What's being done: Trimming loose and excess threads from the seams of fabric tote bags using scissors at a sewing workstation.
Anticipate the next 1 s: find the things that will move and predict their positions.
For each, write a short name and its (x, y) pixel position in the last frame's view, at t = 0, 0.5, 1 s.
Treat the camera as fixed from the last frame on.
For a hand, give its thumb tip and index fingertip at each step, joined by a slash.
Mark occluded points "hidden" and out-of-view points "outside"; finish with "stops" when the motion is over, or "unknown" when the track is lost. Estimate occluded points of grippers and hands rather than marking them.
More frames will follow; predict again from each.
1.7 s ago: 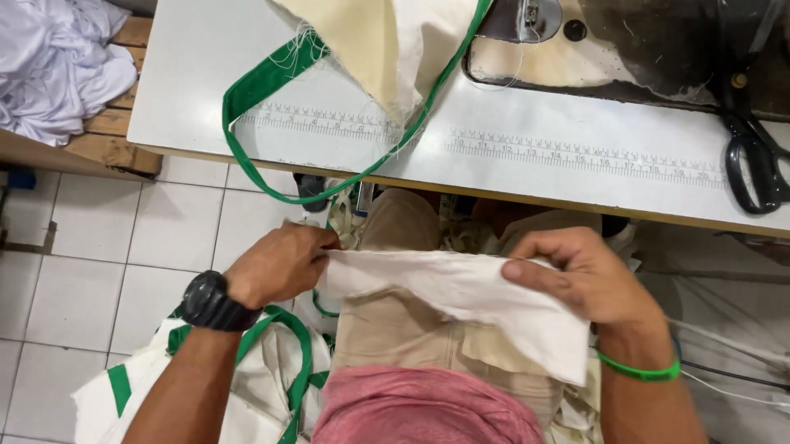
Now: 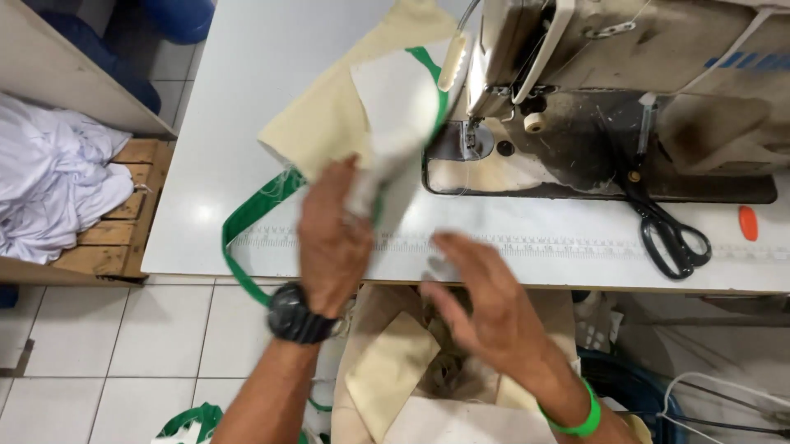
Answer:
cream tote bag with green straps: (364, 113) (73, 162) (310, 161)
right hand: (423, 291)/(434, 240) (300, 279)/(271, 248) (331, 90)/(321, 51)

